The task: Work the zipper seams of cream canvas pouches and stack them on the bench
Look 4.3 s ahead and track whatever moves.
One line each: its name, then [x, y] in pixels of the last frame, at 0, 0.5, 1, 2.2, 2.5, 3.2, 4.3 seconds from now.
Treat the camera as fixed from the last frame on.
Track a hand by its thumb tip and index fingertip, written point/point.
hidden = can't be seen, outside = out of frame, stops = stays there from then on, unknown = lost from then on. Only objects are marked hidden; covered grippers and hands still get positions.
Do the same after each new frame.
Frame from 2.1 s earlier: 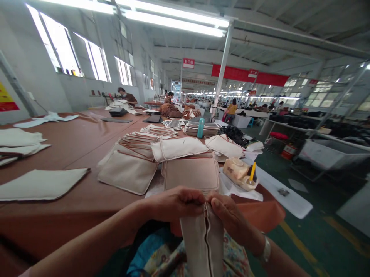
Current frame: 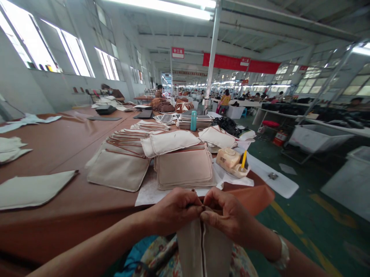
cream canvas pouch with brown trim: [203, 249] [205, 249] [203, 254] [209, 258] [212, 260] [187, 259] [191, 245]
left hand: [205, 212]/[197, 222] [201, 209]/[202, 221] [211, 215]/[213, 227] [219, 229]/[198, 241] [219, 239]/[195, 239] unknown
right hand: [203, 212]/[207, 212] [207, 216]/[207, 216] [215, 224]/[209, 229] [219, 231]/[225, 241] [218, 231]/[226, 241] [224, 202]/[217, 211] [207, 219]/[213, 218]

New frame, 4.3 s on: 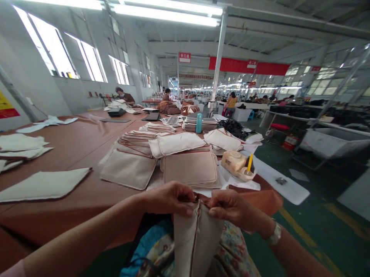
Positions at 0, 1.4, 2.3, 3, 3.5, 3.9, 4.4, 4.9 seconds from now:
cream canvas pouch with brown trim: [197, 239] [208, 241] [204, 249] [202, 251] [200, 257] [201, 253] stops
left hand: [195, 219]/[192, 211] [201, 209]/[206, 209] [203, 214]/[206, 214] [209, 209]/[199, 220] [197, 218]/[198, 221] [210, 206]/[201, 216] [215, 225]/[205, 225] [207, 219]/[206, 223]
right hand: [212, 215]/[217, 215] [210, 218]/[207, 217] [206, 227]/[207, 224] [207, 237]/[211, 235] [205, 233]/[207, 232] [204, 234]/[208, 232] [208, 218]/[212, 225] [210, 217]/[211, 218]

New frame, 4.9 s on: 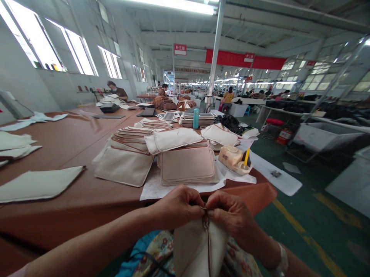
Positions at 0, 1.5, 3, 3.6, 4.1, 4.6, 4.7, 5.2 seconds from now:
left hand: [205, 215]/[204, 219] [209, 219]/[199, 224] [208, 211]/[197, 230] [201, 213]/[194, 217] [212, 218]/[204, 228] [210, 224]/[210, 232] [212, 226]/[211, 234] [219, 231]/[209, 240]
right hand: [208, 213]/[209, 213] [220, 228]/[217, 232] [216, 224]/[220, 230] [215, 207]/[210, 211] [218, 209]/[217, 209] [220, 223]/[215, 228] [220, 222]/[216, 229] [239, 215]/[235, 228]

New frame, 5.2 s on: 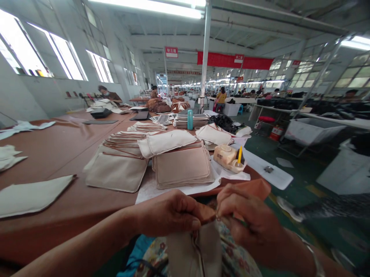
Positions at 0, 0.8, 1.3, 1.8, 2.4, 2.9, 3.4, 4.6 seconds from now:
cream canvas pouch with brown trim: [195, 249] [200, 252] [202, 244] [204, 247] [201, 235] [197, 192] [210, 127] [212, 129]
left hand: [207, 230]/[199, 239] [199, 231]/[194, 231] [194, 202]/[186, 228] [193, 223]/[190, 226] [199, 209]/[193, 221] unknown
right hand: [227, 212]/[223, 225] [209, 220]/[209, 228] [207, 215]/[217, 226] [208, 221]/[210, 227] [218, 190]/[208, 180] [205, 159]/[198, 161] [217, 123]/[218, 123] [207, 153]/[206, 154]

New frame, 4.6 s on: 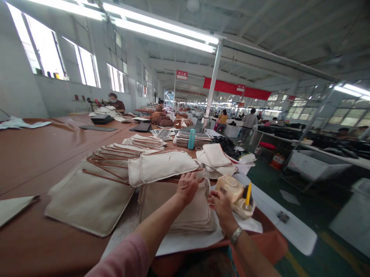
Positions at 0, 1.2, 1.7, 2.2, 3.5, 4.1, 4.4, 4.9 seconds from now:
cream canvas pouch with brown trim: [175, 202] hidden hidden outside outside outside outside outside
cream canvas pouch with brown trim: hidden [179, 204] [180, 210] [181, 223] stops

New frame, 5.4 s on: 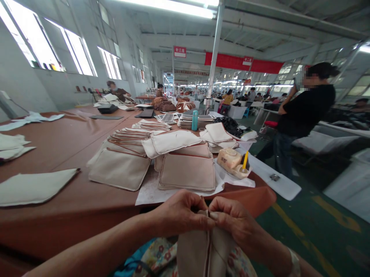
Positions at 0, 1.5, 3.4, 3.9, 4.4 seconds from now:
cream canvas pouch with brown trim: [202, 248] [210, 257] [219, 201] [224, 216] [198, 229]
left hand: [214, 227]/[205, 225] [216, 230]/[206, 236] unknown
right hand: [208, 215]/[212, 223] [224, 215]/[220, 227] [227, 220]/[226, 231] [240, 210]/[226, 208] [212, 212]/[210, 213]

